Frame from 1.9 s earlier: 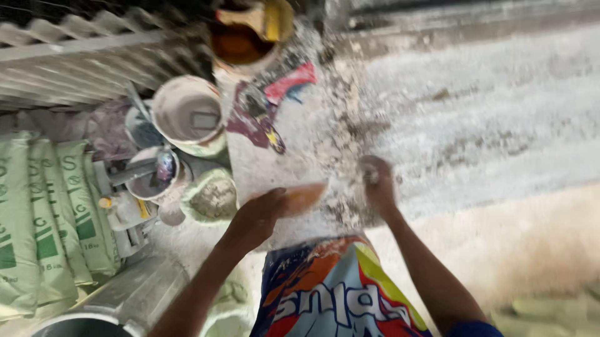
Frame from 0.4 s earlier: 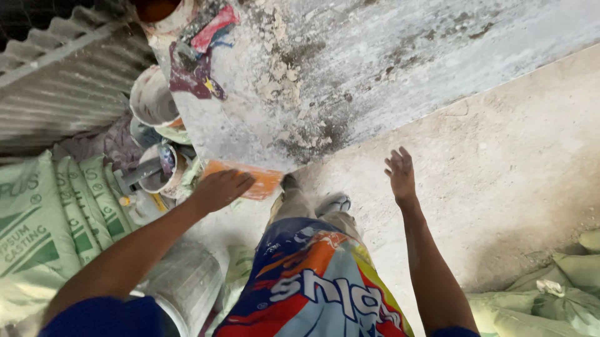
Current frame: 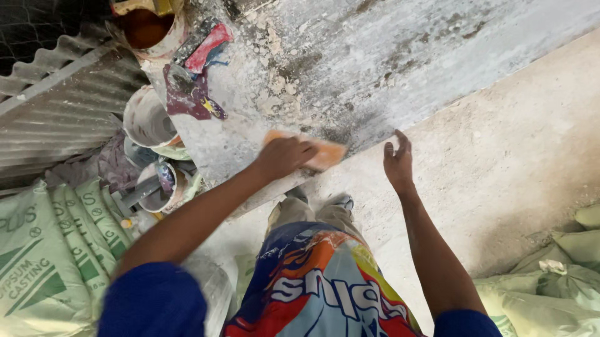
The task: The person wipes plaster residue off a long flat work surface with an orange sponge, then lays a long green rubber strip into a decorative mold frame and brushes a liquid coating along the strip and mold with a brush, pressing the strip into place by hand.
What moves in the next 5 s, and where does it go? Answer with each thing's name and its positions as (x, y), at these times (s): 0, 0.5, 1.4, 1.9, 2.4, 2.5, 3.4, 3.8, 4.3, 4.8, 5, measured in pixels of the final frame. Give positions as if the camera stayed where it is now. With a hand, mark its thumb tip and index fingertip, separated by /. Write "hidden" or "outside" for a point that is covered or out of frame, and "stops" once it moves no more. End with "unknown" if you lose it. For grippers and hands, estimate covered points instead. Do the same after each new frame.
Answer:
orange plastic scraper: (306, 150) (309, 137) (283, 134) (304, 116) (272, 118) (274, 117) (265, 103) (279, 93) (281, 76) (265, 75) (276, 71)
left hand: (299, 161)/(308, 153) (306, 148)/(312, 142) (276, 149)/(285, 138) (301, 144)/(306, 140) (264, 129)/(273, 126) (266, 128)/(274, 124) (255, 118)/(269, 111) (270, 106)/(280, 101) (277, 85)/(290, 82) (258, 88)/(271, 82) (272, 80)/(285, 76)
right hand: (388, 142)/(397, 129) (389, 120)/(391, 104) (382, 112)/(392, 101) (376, 112)/(383, 93) (378, 116)/(384, 97) (378, 115)/(383, 96) (379, 113)/(385, 100) (377, 115)/(385, 97) (379, 116)/(386, 99) (386, 107)/(395, 90) (387, 106)/(395, 88)

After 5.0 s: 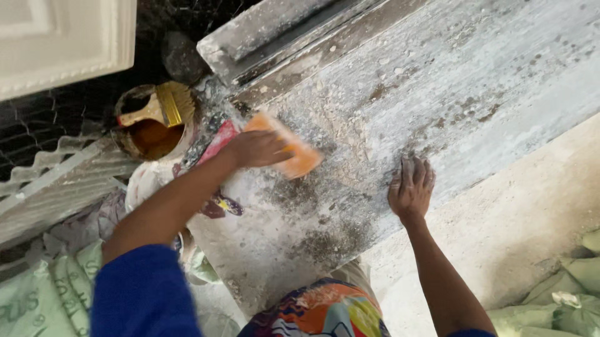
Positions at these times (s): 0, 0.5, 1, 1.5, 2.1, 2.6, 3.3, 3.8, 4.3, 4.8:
orange plastic scraper: (283, 145) (322, 125) (306, 182) (408, 125) (459, 156) (345, 189) (354, 115) (465, 76) (381, 82) (369, 82)
left hand: (280, 154)/(292, 150) (324, 131)/(338, 131) (301, 196)/(317, 193) (407, 138)/(412, 136) (457, 170)/(462, 168) (345, 198)/(364, 189) (359, 117)/(338, 109) (450, 75)/(436, 57) (384, 76)/(370, 67) (384, 66)/(364, 67)
right hand: (399, 176)/(406, 159) (398, 181)/(406, 162) (398, 182)/(403, 164) (458, 172)/(464, 154) (557, 133)/(535, 119) (532, 156)/(526, 145) (513, 101)/(527, 79) (511, 95)/(522, 77) (502, 102)/(514, 79) (572, 48)/(584, 18)

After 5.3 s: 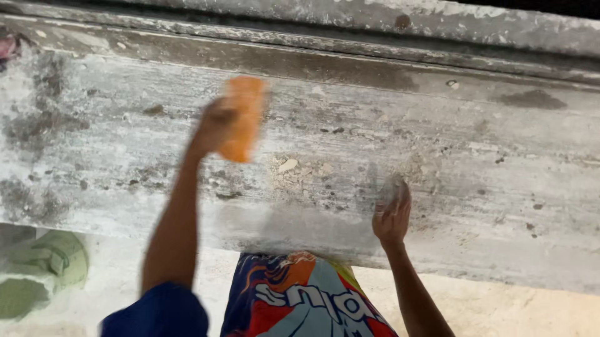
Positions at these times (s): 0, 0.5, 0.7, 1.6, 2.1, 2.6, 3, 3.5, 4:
orange plastic scraper: (241, 119) (374, 150) (259, 145) (273, 214) (396, 244) (382, 243) (447, 263) (421, 250) (457, 265)
left hand: (229, 124)/(226, 106) (366, 138)/(365, 120) (253, 150)/(250, 131) (260, 210)/(267, 213) (389, 241)/(394, 244) (373, 249)/(381, 251) (431, 253)/(442, 257) (428, 253)/(439, 226) (451, 256)/(464, 234)
right hand: (384, 200)/(400, 184) (392, 208)/(403, 192) (397, 217)/(413, 200) (407, 279)/(414, 273) (392, 295)/(396, 286) (415, 304)/(416, 295) (471, 289)/(468, 278) (455, 292)/(426, 273) (465, 289)/(441, 267)

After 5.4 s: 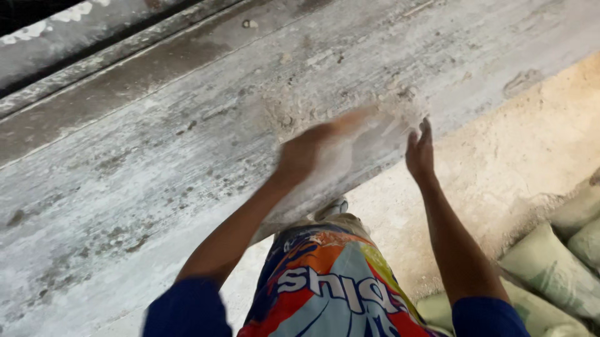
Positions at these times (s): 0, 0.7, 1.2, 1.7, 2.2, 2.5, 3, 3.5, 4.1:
orange plastic scraper: (339, 126) (341, 93) (248, 92) (237, 118) (380, 24) (258, 125) (439, 54) (422, 123) (475, 119)
left hand: (321, 143)/(329, 135) (342, 84)/(329, 75) (262, 80)/(255, 82) (232, 114)/(226, 105) (379, 23)/(367, 7) (257, 126)/(250, 122) (434, 67)/(433, 51) (419, 113)/(430, 116) (473, 128)/(479, 121)
right hand: (413, 131)/(426, 118) (357, 89)/(359, 71) (422, 73)/(421, 54) (422, 70)/(423, 52) (438, 67)/(438, 58) (459, 114)/(454, 112) (467, 130)/(473, 120) (462, 161)/(456, 157) (508, 148)/(496, 145)

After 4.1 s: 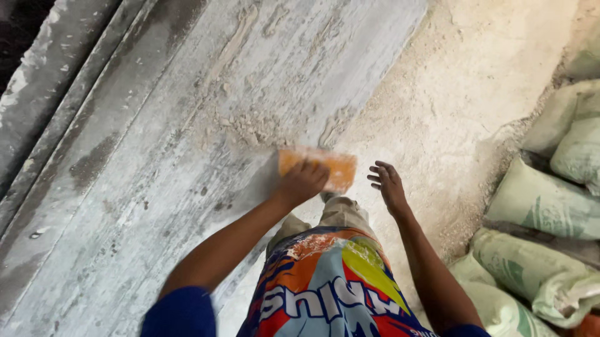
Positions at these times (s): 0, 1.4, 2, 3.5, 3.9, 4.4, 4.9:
orange plastic scraper: (318, 169) (261, 192) (284, 157) (286, 85) (158, 184) (210, 93) (218, 65)
left hand: (320, 180)/(323, 170) (262, 204)/(271, 193) (292, 173)/(293, 159) (294, 94)/(296, 88) (149, 176)/(136, 173) (203, 90)/(182, 79) (213, 64)/(195, 54)
right hand: (381, 165)/(375, 160) (355, 152)/(353, 149) (349, 136)/(352, 114) (320, 111)/(327, 95) (313, 114)/(316, 95) (323, 108)/(326, 87) (375, 23)/(375, 2)

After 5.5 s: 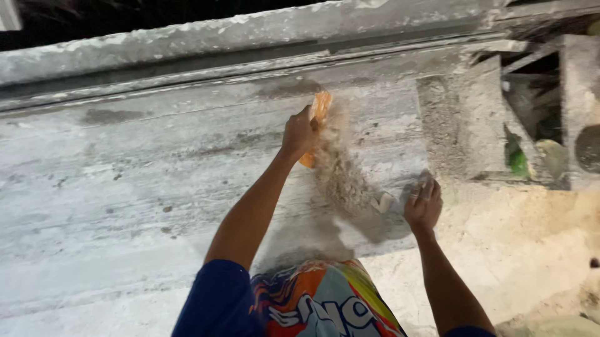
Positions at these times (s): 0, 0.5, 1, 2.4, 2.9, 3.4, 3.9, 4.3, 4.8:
orange plastic scraper: (316, 127) (315, 133) (282, 141) (417, 158) (410, 216) (307, 208) (419, 162) (382, 189) (373, 120)
left hand: (312, 115)/(304, 100) (320, 123)/(312, 113) (282, 131)/(276, 119) (404, 167)/(416, 152) (407, 228)/(422, 223) (296, 225)/(313, 223) (427, 176)/(431, 175) (384, 202)/(395, 198) (377, 132)/(391, 122)
right hand: (415, 187)/(430, 174) (413, 190)/(427, 178) (416, 191)/(431, 179) (456, 206)/(462, 197) (449, 257)/(451, 247) (447, 219)/(442, 211) (447, 220)/(437, 212) (439, 217)/(427, 217) (442, 214)/(429, 215)

